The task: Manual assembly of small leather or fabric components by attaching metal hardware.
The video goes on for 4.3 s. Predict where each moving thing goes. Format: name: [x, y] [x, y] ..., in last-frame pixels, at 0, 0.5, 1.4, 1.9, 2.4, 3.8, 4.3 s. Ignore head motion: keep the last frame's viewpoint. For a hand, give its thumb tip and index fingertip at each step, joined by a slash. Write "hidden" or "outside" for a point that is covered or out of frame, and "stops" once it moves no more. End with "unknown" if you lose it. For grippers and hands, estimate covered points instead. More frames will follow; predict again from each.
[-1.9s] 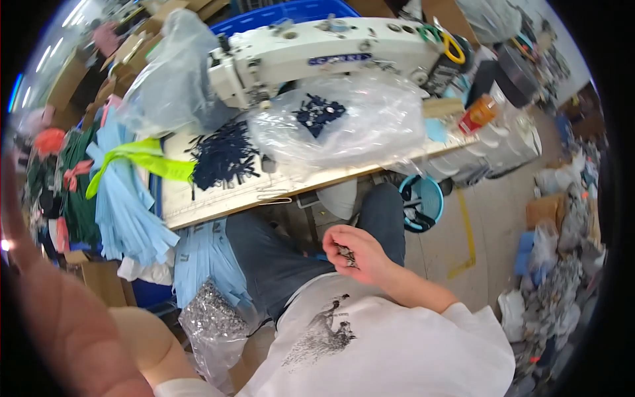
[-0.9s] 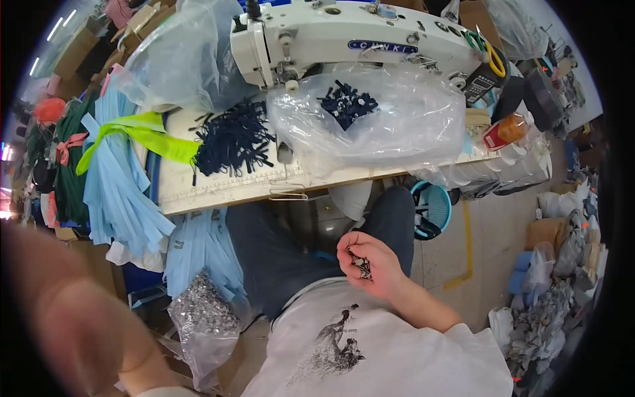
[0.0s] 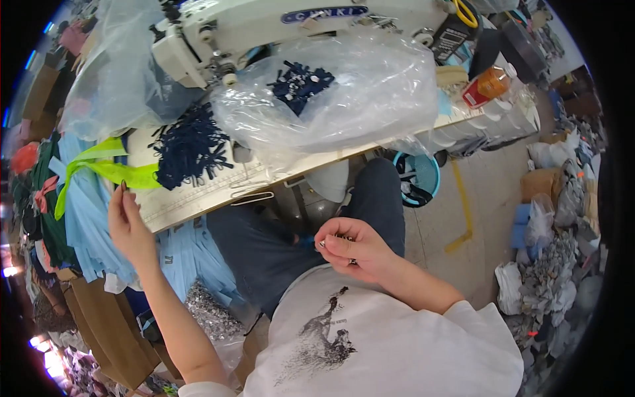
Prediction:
navy fabric pull loop: [123, 186] [295, 251] [313, 257] [315, 253] [319, 271] [315, 249] [314, 250]
silver zipper slider: [322, 242] [323, 246] [318, 254] [318, 253] hidden hidden hidden
left hand: [131, 196]/[130, 190] [293, 260]/[294, 247] [308, 264]/[307, 256] [313, 261]/[313, 247] [317, 274]/[314, 259] [307, 259]/[304, 252] [308, 258]/[306, 248]
right hand: [330, 241]/[318, 240] [332, 246]/[320, 242] [324, 264]/[321, 252] [327, 248]/[320, 252] [329, 237]/[322, 241] [325, 253]/[324, 245] [324, 248]/[315, 245]

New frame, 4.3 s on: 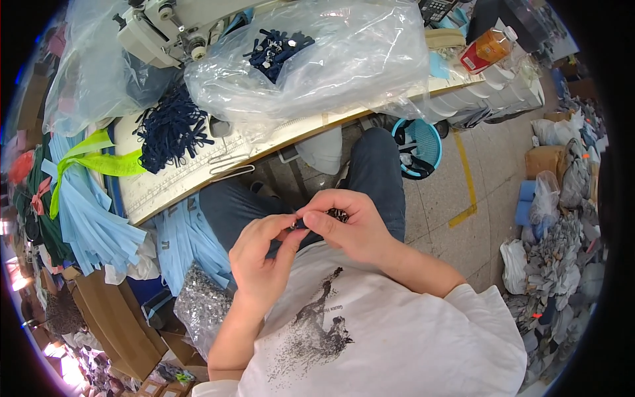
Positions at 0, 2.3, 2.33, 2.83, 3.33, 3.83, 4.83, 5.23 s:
handful of metal zipper sliders: [337, 214] [333, 235] [334, 235] [345, 233] [343, 221] [339, 231] [341, 208] [339, 209]
navy fabric pull loop: hidden [161, 148] [161, 148] [178, 185] [289, 222] [303, 220] [303, 216] [301, 211]
silver zipper slider: hidden hidden hidden [315, 213] [315, 209] [308, 212] [305, 209] [302, 206]
left hand: [294, 233]/[290, 222] [172, 158]/[168, 157] [168, 153]/[164, 152] [180, 195]/[175, 184] [283, 234]/[282, 221] [296, 231]/[294, 217] [298, 224]/[296, 215] [297, 220]/[294, 214]
right hand: [309, 222]/[301, 219] [311, 209]/[295, 214] [312, 209]/[295, 213] [323, 203]/[311, 213] [325, 201]/[317, 209] [318, 201]/[321, 215] [315, 202]/[307, 209] [310, 209]/[305, 208]

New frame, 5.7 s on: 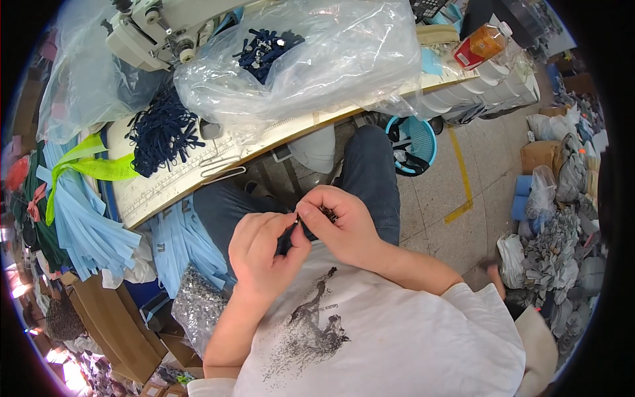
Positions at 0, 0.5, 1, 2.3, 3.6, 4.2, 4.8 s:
handful of metal zipper sliders: [328, 213] [335, 204] [332, 212] [342, 199] [323, 225] [323, 230] [333, 214]
navy fabric pull loop: [293, 226] [288, 236] [296, 222] [299, 204] hidden hidden hidden
navy fabric pull loop: hidden hidden hidden hidden [178, 161] [140, 148] [242, 208]
silver zipper slider: [296, 221] [300, 233] hidden [288, 211] hidden hidden hidden
left hand: [290, 225]/[290, 218] [299, 244]/[297, 227] [294, 233]/[290, 218] [285, 220]/[280, 206] [186, 163]/[178, 158] [146, 146]/[144, 147] [248, 208]/[247, 187]
right hand: [304, 208]/[303, 211] [309, 199]/[305, 206] [305, 213]/[302, 215] [316, 193]/[310, 196] [308, 203]/[290, 206] [306, 203]/[294, 210] [316, 202]/[302, 204]

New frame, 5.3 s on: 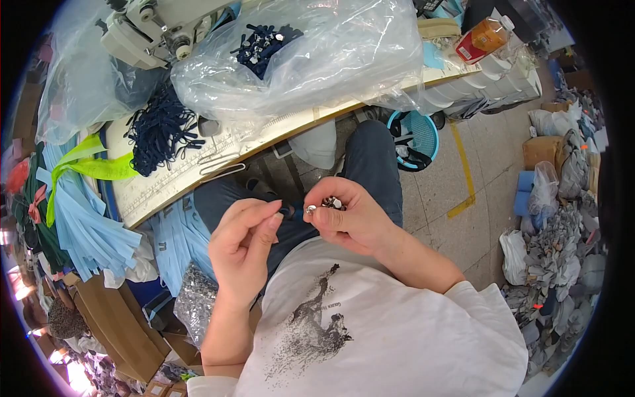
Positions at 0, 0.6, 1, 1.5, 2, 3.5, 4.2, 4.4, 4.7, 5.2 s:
handful of metal zipper sliders: [333, 203] [337, 209] [340, 215] [340, 216] [344, 218] [334, 207] [335, 202] [337, 200] stops
navy fabric pull loop: [283, 210] [296, 217] [298, 218] [295, 215] [295, 212] hidden [298, 233] [297, 235] [301, 221] [305, 211]
silver zipper slider: [311, 208] [308, 214] [303, 217] [301, 215] [300, 212] hidden [290, 230] [294, 233] [299, 236] hidden
left hand: [276, 219]/[274, 205] [292, 228]/[289, 219] unknown
right hand: [318, 211]/[311, 204] [311, 226]/[310, 210] [307, 231]/[303, 212] [306, 224]/[301, 208] [306, 220]/[301, 205] [308, 210]/[300, 207] [311, 194]/[301, 197] [316, 193]/[305, 197] [312, 200]/[303, 200] [319, 194]/[307, 194]

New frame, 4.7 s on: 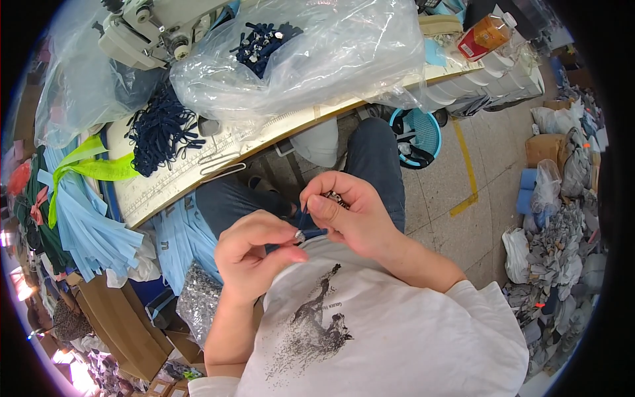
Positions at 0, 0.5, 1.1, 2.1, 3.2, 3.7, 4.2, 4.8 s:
handful of metal zipper sliders: [336, 199] [338, 195] [334, 199] [327, 211] [329, 217] [342, 197] [336, 217] [335, 223]
navy fabric pull loop: [302, 220] [306, 210] [305, 221] [293, 223] [284, 223] [301, 206] [291, 220] hidden
silver zipper slider: [300, 236] hidden hidden hidden [265, 239] [286, 218] [272, 237] hidden
left hand: [301, 248]/[289, 237] [312, 239]/[303, 211] [309, 251]/[301, 232] [300, 234]/[284, 227] [269, 252]/[269, 228] [284, 223]/[282, 209] [287, 242]/[274, 226] [144, 110]/[141, 96]
right hand: [312, 200]/[304, 200] [319, 194]/[308, 193] [312, 199]/[304, 199] [303, 219]/[297, 218] [309, 200]/[302, 211] [324, 188]/[313, 194] [317, 198]/[306, 208] [325, 191]/[309, 202]

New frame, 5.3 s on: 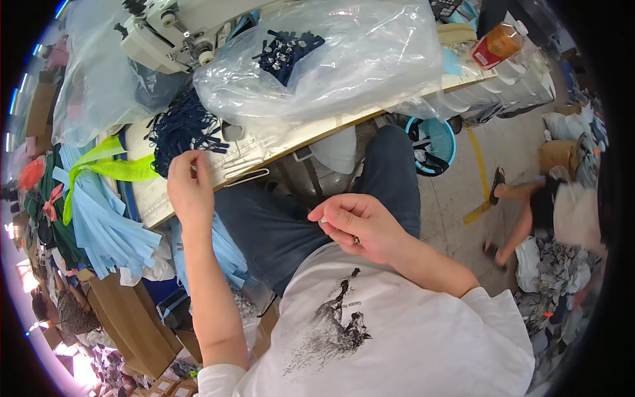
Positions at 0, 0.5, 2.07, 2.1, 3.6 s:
handful of metal zipper sliders: [354, 239] [363, 236] [354, 220] stops
navy fabric pull loop: [195, 161] [159, 133] [309, 226] stops
left hand: [204, 156]/[200, 154] [167, 141]/[160, 130] [306, 241]/[303, 233] [306, 241]/[303, 233] [303, 236]/[301, 229]
right hand: [328, 210]/[313, 222] [341, 203]/[321, 210] [330, 226]/[316, 223] [330, 227]/[315, 223] [326, 224]/[315, 215]

